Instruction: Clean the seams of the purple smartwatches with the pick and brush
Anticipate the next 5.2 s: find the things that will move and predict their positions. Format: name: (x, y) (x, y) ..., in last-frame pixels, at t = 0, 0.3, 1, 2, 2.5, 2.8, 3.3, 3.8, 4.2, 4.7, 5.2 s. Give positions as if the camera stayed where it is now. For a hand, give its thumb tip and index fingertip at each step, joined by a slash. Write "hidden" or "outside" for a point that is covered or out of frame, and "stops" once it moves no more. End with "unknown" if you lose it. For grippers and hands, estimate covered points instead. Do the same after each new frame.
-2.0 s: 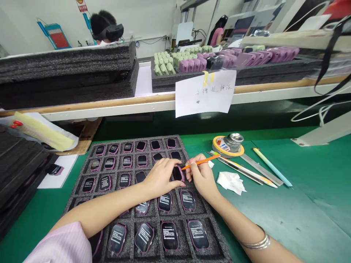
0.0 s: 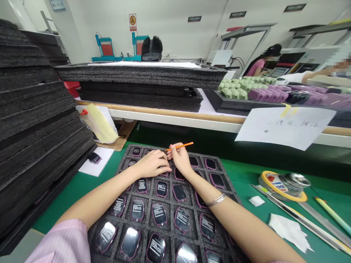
orange pick: (179, 147) (182, 156) (179, 160) (182, 169) (179, 174) (178, 174) (179, 173) (181, 166) (177, 151) (161, 143) (160, 144)
purple smartwatch: (162, 189) (162, 189) (162, 189) (157, 187) (157, 185) (157, 185) (157, 184) (159, 185) (164, 187) stops
left hand: (169, 169)/(168, 167) (165, 177)/(165, 170) (164, 178)/(163, 162) (165, 199)/(164, 189) (162, 197)/(161, 181) (161, 197)/(161, 180) (161, 196)/(161, 180) (166, 197)/(164, 180) (158, 166)/(157, 166) (149, 158)/(148, 153) (149, 159)/(147, 149)
right hand: (168, 144)/(167, 144) (171, 151)/(169, 154) (168, 158)/(172, 162) (172, 165)/(173, 169) (167, 173)/(172, 177) (167, 173)/(171, 178) (167, 172)/(171, 177) (170, 164)/(173, 168) (167, 148)/(164, 150) (152, 140)/(151, 140) (150, 143)/(150, 142)

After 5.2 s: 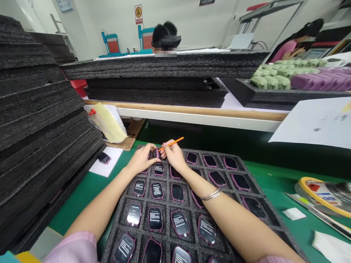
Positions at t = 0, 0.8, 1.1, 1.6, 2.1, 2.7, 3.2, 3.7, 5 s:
orange pick: (171, 144) (171, 144) (163, 142) (160, 146) (159, 147) (158, 148) (164, 147) (164, 154) (155, 162)
purple smartwatch: (144, 167) (144, 167) (144, 167) (144, 167) (144, 167) (144, 167) (143, 170) (137, 171) (137, 169)
left hand: (160, 160)/(157, 149) (148, 157)/(147, 153) (148, 157)/(149, 154) (148, 158)/(146, 146) (148, 158)/(147, 147) (148, 157)/(147, 148) (151, 170)/(149, 168) (145, 175)/(145, 169) (142, 173)/(139, 162)
right hand: (160, 142)/(160, 142) (162, 142)/(161, 142) (154, 140)/(153, 140) (150, 144)/(149, 145) (148, 146)/(148, 146) (148, 147)/(147, 146) (153, 146)/(153, 145) (153, 151)/(152, 153) (146, 162)/(146, 163)

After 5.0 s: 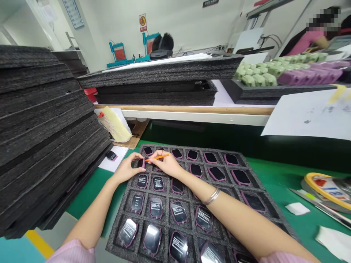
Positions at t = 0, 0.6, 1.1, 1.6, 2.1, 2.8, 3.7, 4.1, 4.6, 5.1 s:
orange pick: (157, 158) (179, 156) (177, 158) (175, 159) (179, 160) (175, 167) (173, 171) (174, 171) (155, 169) (154, 171)
left hand: (145, 168)/(143, 159) (167, 174)/(166, 166) (163, 174)/(161, 165) (162, 175)/(161, 161) (169, 193)/(167, 183) (159, 191)/(159, 183) (156, 187)/(150, 176) (147, 187)/(146, 181) (143, 188)/(139, 175) (143, 188)/(138, 175)
right hand: (148, 157)/(149, 159) (169, 152)/(168, 154) (166, 156)/(169, 160) (164, 159)/(167, 162) (166, 158)/(168, 162) (164, 166)/(167, 171) (162, 171)/(165, 176) (164, 170)/(161, 172) (146, 167)/(147, 172) (144, 172)/(145, 177)

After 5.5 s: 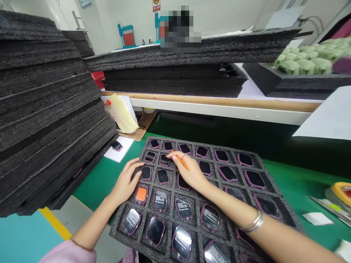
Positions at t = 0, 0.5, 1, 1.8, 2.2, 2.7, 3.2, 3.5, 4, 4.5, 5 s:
orange pick: (182, 161) (187, 152) (169, 165) (161, 177) (161, 179) (163, 193) (156, 205) (156, 207) (156, 207) (186, 172) (185, 182)
gray foam compartment tray: (194, 197) (196, 188) stops
purple smartwatch: (141, 194) (141, 194) (143, 185) (139, 184) (139, 184) (144, 182) stops
purple smartwatch: (131, 221) (131, 221) (131, 221) (131, 221) (131, 221) (127, 213) (125, 212) (126, 208) (129, 208) hidden hidden
purple smartwatch: (160, 201) (160, 201) (160, 201) (160, 201) (160, 201) (160, 201) (160, 201) (160, 201) (160, 201) (162, 193) (159, 191)
left hand: (139, 171)/(143, 164) (142, 158)/(149, 155) (153, 190)/(151, 185) (145, 192)/(142, 177) (146, 192)/(142, 178) (142, 226)/(141, 211) (136, 220)/(136, 205) (138, 219)/(133, 199) (138, 218)/(134, 201) (168, 204)/(170, 191) (165, 200)/(164, 190)
right hand: (172, 156)/(166, 159) (178, 148)/(174, 150) (158, 162)/(151, 165) (150, 179)/(152, 180) (150, 181)/(152, 182) (150, 194)/(149, 194) (146, 207)/(145, 208) (145, 208)/(145, 212) (146, 208)/(145, 213) (173, 171)/(172, 171) (172, 180)/(177, 183)

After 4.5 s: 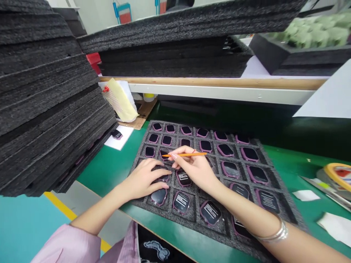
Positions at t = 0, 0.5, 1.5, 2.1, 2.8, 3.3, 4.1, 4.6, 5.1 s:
orange pick: (184, 155) (183, 164) (194, 161) (181, 185) (182, 188) (222, 162) (212, 169) (211, 171) (231, 200)
purple smartwatch: (159, 196) (159, 196) (157, 193) (152, 193) (154, 192) hidden hidden hidden hidden
left hand: (167, 185)/(168, 174) (164, 181)/(163, 173) (167, 213)/(165, 197) (160, 209)/(159, 188) (163, 209)/(159, 186) (188, 194)/(188, 177) (187, 186)/(186, 171) (189, 187)/(186, 172) (188, 218)/(187, 202)
right hand: (172, 154)/(171, 155) (171, 162)/(175, 166) (177, 161)/(181, 165) (169, 185)/(170, 189) (170, 188)/(170, 192) (207, 159)/(203, 162) (198, 167)/(199, 175) (198, 168)/(199, 176) (209, 191)/(207, 200)

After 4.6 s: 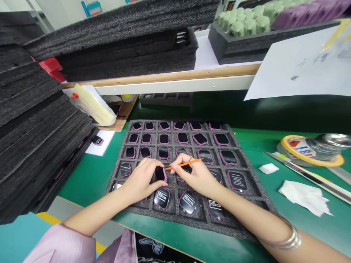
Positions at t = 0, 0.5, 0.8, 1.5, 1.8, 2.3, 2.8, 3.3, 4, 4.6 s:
orange pick: (184, 164) (199, 189) (189, 193) (205, 186) (229, 165) (216, 169) (216, 169) (214, 170) (234, 192) (225, 198)
left hand: (167, 183)/(163, 169) (167, 214)/(166, 198) (166, 213)/(164, 197) (175, 209)/(170, 187) (196, 193)/(191, 178) (189, 184)/(187, 173) (188, 184)/(185, 167) (190, 185)/(186, 167) (196, 221)/(194, 201) (199, 223)/(192, 191)
right hand: (172, 163)/(174, 170) (180, 184)/(180, 193) (175, 192)/(174, 198) (186, 183)/(185, 188) (209, 160)/(207, 163) (200, 165)/(199, 170) (198, 166)/(198, 172) (197, 167)/(198, 172) (213, 184)/(209, 190) (207, 191)/(207, 201)

